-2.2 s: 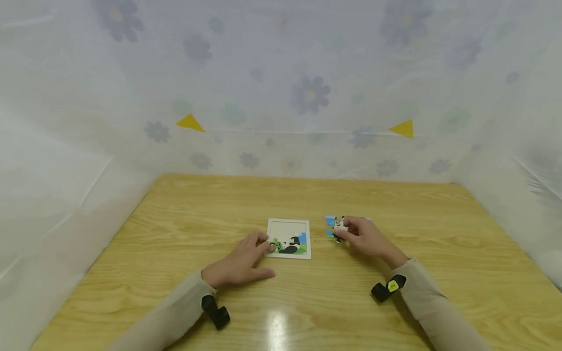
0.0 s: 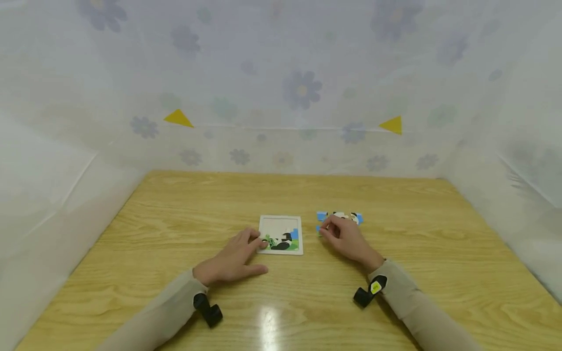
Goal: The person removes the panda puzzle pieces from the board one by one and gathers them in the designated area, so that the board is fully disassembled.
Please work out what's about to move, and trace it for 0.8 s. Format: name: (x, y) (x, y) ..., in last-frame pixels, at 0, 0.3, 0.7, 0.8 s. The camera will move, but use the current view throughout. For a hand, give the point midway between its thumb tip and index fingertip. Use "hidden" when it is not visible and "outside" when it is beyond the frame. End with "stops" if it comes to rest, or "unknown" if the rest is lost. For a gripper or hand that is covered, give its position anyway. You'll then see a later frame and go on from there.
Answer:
right hand: (322, 231) (309, 232) (294, 236) (292, 237)

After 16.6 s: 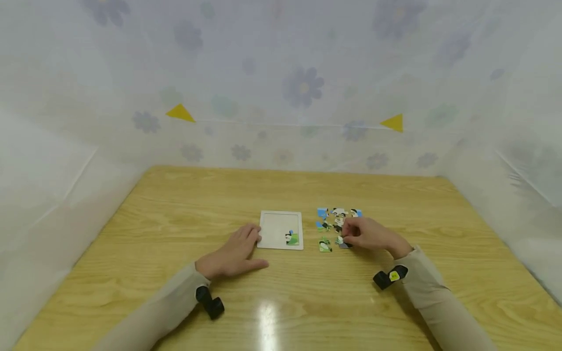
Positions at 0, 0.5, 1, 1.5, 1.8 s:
right hand: (347, 240) (348, 240) (330, 235) (304, 233) (296, 237)

